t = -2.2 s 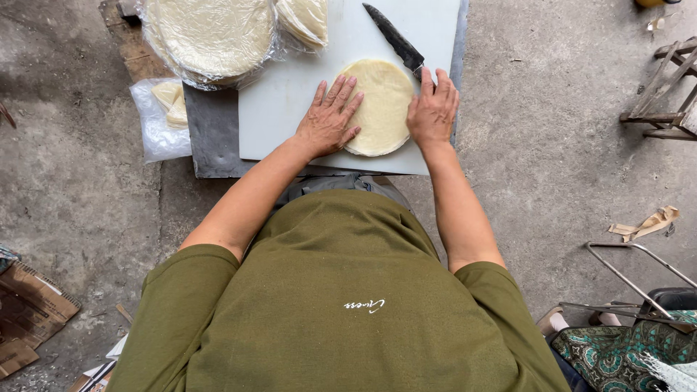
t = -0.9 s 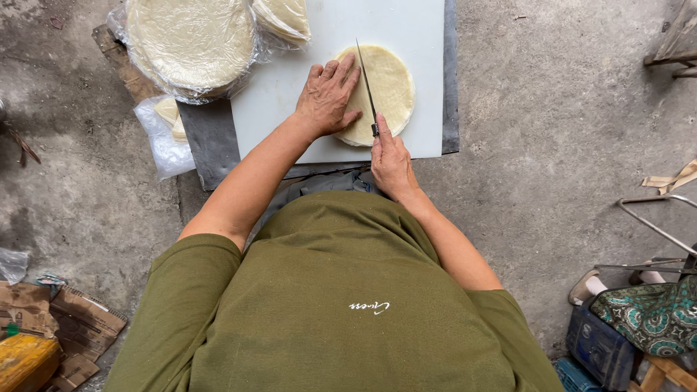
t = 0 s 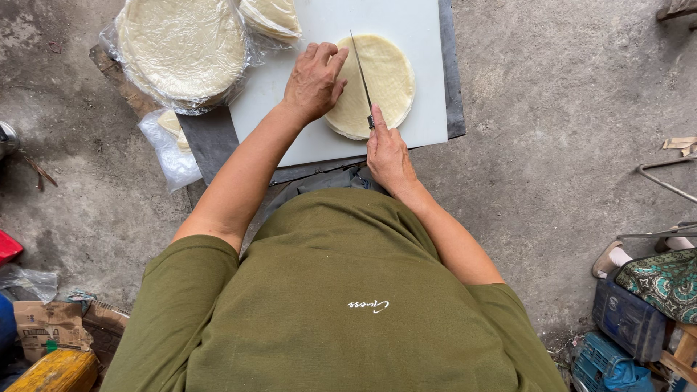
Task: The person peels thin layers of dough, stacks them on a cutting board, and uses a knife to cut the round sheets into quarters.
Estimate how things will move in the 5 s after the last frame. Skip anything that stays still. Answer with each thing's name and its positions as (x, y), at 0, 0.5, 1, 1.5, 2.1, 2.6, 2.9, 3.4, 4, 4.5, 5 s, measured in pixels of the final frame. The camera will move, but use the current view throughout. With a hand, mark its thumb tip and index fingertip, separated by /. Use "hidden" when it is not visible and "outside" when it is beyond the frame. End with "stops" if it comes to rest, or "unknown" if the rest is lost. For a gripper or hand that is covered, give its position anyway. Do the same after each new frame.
kitchen knife with wooden handle: (368, 100) (366, 101) (366, 101) (367, 102) (368, 102) (368, 102) (369, 103) (365, 101) (366, 97) (365, 98) (373, 121)
left hand: (341, 83)/(344, 49) (344, 95)/(351, 57) (321, 69)/(325, 46) (336, 94)/(359, 54) (342, 102)/(359, 53) (343, 110)/(357, 43) (343, 112)/(356, 48) (340, 107)/(363, 60) (348, 94)/(363, 58) (343, 98)/(363, 60) (341, 92)/(363, 53)
right hand: (371, 136)/(377, 102) (369, 136)/(376, 103) (369, 136)/(377, 102) (369, 135)/(376, 104) (369, 137)/(378, 105) (370, 134)/(378, 101) (370, 135)/(380, 103) (364, 132)/(378, 118) (365, 130)/(379, 130) (363, 128)/(377, 129) (372, 150)/(387, 152)

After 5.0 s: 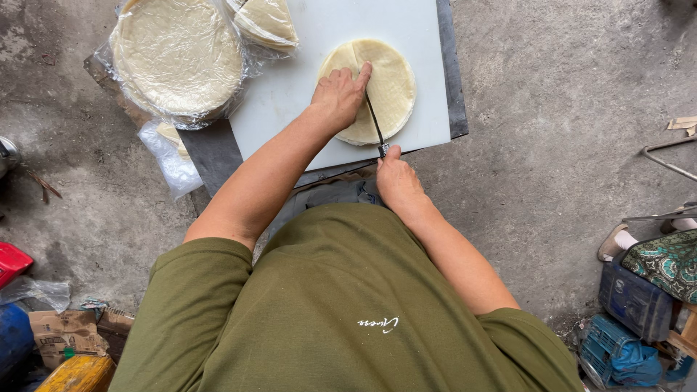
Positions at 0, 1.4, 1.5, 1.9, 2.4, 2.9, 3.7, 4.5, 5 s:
kitchen knife with wooden handle: (379, 133) (390, 170) (395, 180) (420, 215) (420, 47) (413, 39) (413, 39) (391, 122) (377, 135)
stack of pale dough sheets: (367, 91) (367, 91) (367, 91) (367, 91) (367, 91) (367, 91) (371, 117) (379, 102) (379, 102)
left hand: (345, 103)/(366, 61) (346, 100)/(363, 60) (345, 103)/(363, 60) (350, 122)/(363, 73) (349, 104)/(324, 88) (349, 103)/(326, 87) (355, 93)/(337, 81) (361, 92)/(359, 71) (358, 92)/(355, 69)
right hand: (380, 160)/(394, 161) (395, 199)/(407, 199) (399, 208)/(412, 208) (426, 240)/(441, 236) (426, 96)/(445, 68) (393, 104)/(405, 70) (383, 117)/(386, 84) (398, 150)/(401, 118) (385, 162)/(389, 132)

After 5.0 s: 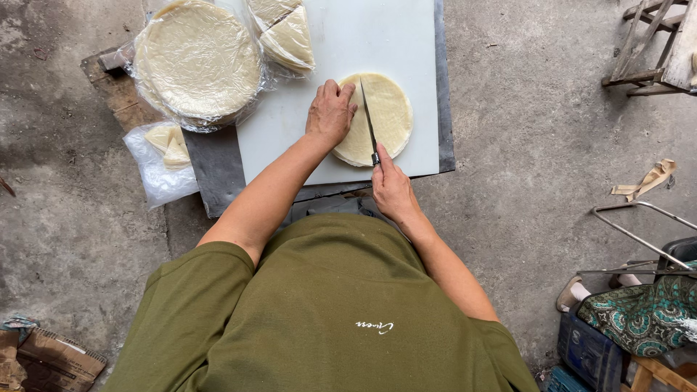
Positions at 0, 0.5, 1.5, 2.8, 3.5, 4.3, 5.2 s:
kitchen knife with wooden handle: (372, 142) (369, 137) (415, 68) (406, 58) stops
stack of pale dough sheets: (368, 120) (368, 120) (368, 120) (358, 130) (344, 127) (339, 161) (395, 115)
left hand: (353, 107)/(352, 86) (351, 107)/(350, 85) (349, 100)/(340, 79) (339, 130)/(318, 112) (343, 123)/(331, 112) (316, 151)/(312, 133) (392, 150)/(396, 155)
right hand: (377, 169)/(381, 143) (371, 163)/(379, 135) (422, 109)/(414, 75) (376, 150)/(379, 121) (365, 145)/(378, 114) (363, 173)/(362, 165) (382, 84)/(379, 71)

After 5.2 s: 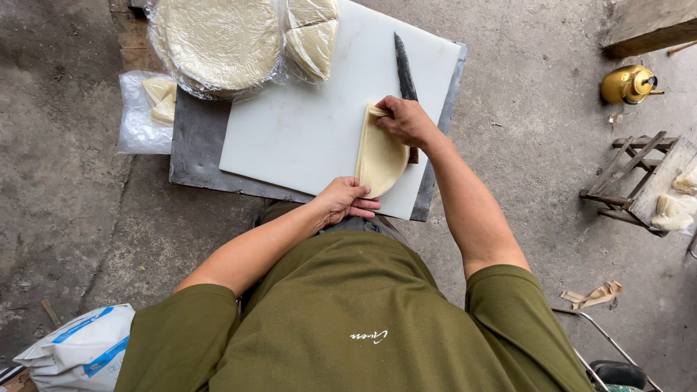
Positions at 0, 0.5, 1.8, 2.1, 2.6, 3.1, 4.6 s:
stack of pale dough sheets: (381, 152) (381, 150) (376, 158) (375, 158) (372, 159) (363, 174) (324, 175)
left hand: (368, 183)/(370, 189) (363, 180)/(365, 193) (370, 126)/(372, 115) (371, 131)/(373, 115) (374, 134)/(381, 115) (360, 168)/(366, 127) (304, 174)/(302, 174)
right hand: (377, 120)/(379, 109) (378, 111)/(381, 104) (380, 172)/(394, 173) (380, 171)/(394, 173) (381, 153)/(408, 134) (363, 169)/(360, 157) (328, 157)/(320, 142)

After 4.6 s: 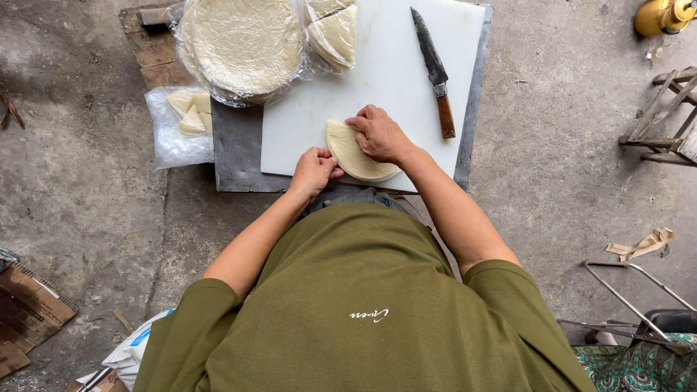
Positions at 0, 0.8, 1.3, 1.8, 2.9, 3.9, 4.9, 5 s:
kitchen knife with wooden handle: (437, 75) (437, 75) (429, 68) (416, 154) (400, 167) stops
stack of pale dough sheets: (357, 154) (358, 145) (363, 140) stops
left hand: (336, 156)/(334, 156) (354, 171)/(376, 154) (361, 182)/(372, 162) (377, 165)/(377, 147) (377, 164)/(379, 140) (369, 166)/(382, 150) stops
right hand: (358, 135)/(348, 122) (387, 134)/(373, 113) (427, 115)/(441, 84) (412, 191)/(426, 161) (399, 203)/(402, 175) stops

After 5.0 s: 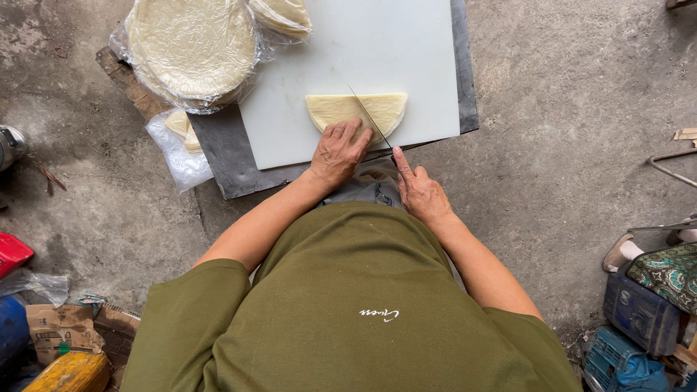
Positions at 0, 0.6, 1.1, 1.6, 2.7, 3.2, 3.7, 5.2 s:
kitchen knife with wooden handle: (387, 143) (387, 143) (384, 143) (383, 143) (381, 143) (381, 142) (409, 180) (418, 160)
stack of pale dough sheets: (356, 115) (356, 115) (356, 115) (356, 115) (356, 115) (356, 115) (356, 115) (340, 130)
left hand: (362, 144)/(366, 128) (364, 140)/(382, 114) (364, 145)/(380, 114) (360, 144)/(378, 111) (360, 139)/(376, 109) (360, 139)/(375, 109) (352, 141)/(373, 108) (311, 125)/(303, 114)
right hand: (399, 180)/(396, 149) (401, 182)/(397, 150) (400, 183)/(395, 151) (398, 180)/(397, 146) (396, 160)/(401, 164) (401, 155)/(406, 173) (431, 192)/(435, 214) (414, 189)/(428, 183)

